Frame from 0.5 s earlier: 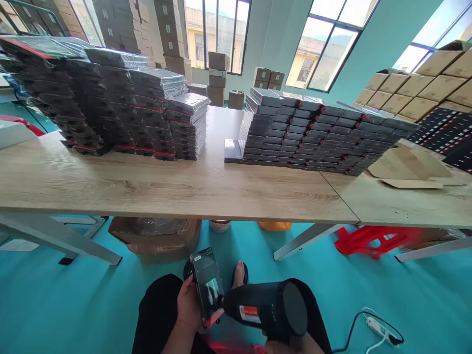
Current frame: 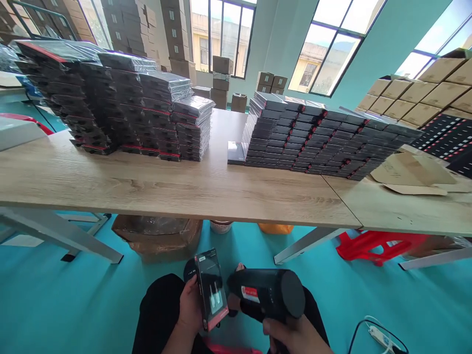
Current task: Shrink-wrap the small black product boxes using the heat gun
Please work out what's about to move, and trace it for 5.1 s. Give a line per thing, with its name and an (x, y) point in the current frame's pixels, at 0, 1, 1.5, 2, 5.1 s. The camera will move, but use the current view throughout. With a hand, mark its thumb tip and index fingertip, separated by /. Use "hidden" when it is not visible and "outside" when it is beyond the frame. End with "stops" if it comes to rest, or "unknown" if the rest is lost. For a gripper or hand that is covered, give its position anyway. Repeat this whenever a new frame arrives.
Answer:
black heat gun: (267, 295) (254, 319) (250, 299) (261, 312) hidden
left hand: (200, 277)/(207, 271) (206, 277)/(211, 273) (201, 278)/(208, 267) (200, 277)/(207, 269) (199, 285)/(200, 278)
right hand: (263, 319)/(260, 318) (259, 346)/(257, 332) (242, 349)/(233, 308) (266, 331)/(264, 323) unknown

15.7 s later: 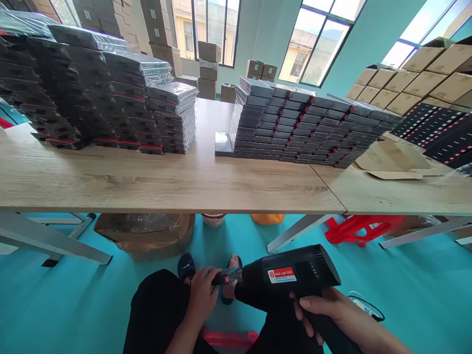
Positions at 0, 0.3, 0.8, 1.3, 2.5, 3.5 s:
small black product box: (225, 277) (219, 282) (219, 278) (223, 280) (216, 278) (205, 283)
black heat gun: (290, 278) (273, 280) (301, 268) (292, 272) (284, 276) (257, 291)
right hand: (300, 299)/(292, 299) (278, 310)/(282, 318) (306, 283)/(300, 290) (297, 290)/(290, 294) (292, 291)/(285, 296) (265, 322)/(264, 332)

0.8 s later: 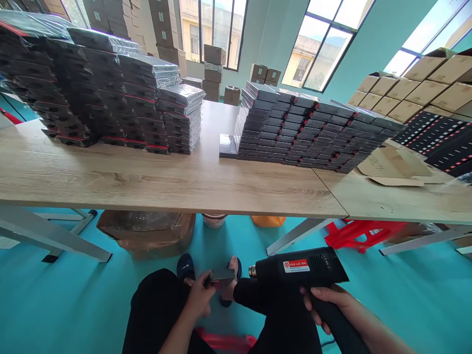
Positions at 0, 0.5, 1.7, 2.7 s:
small black product box: (220, 278) (223, 280) (216, 278) (206, 283)
black heat gun: (302, 270) (294, 274) (286, 278) (259, 291)
right hand: (307, 285)/(302, 292) (298, 292)/(292, 296) (294, 292)/(287, 297) (268, 322)/(266, 332)

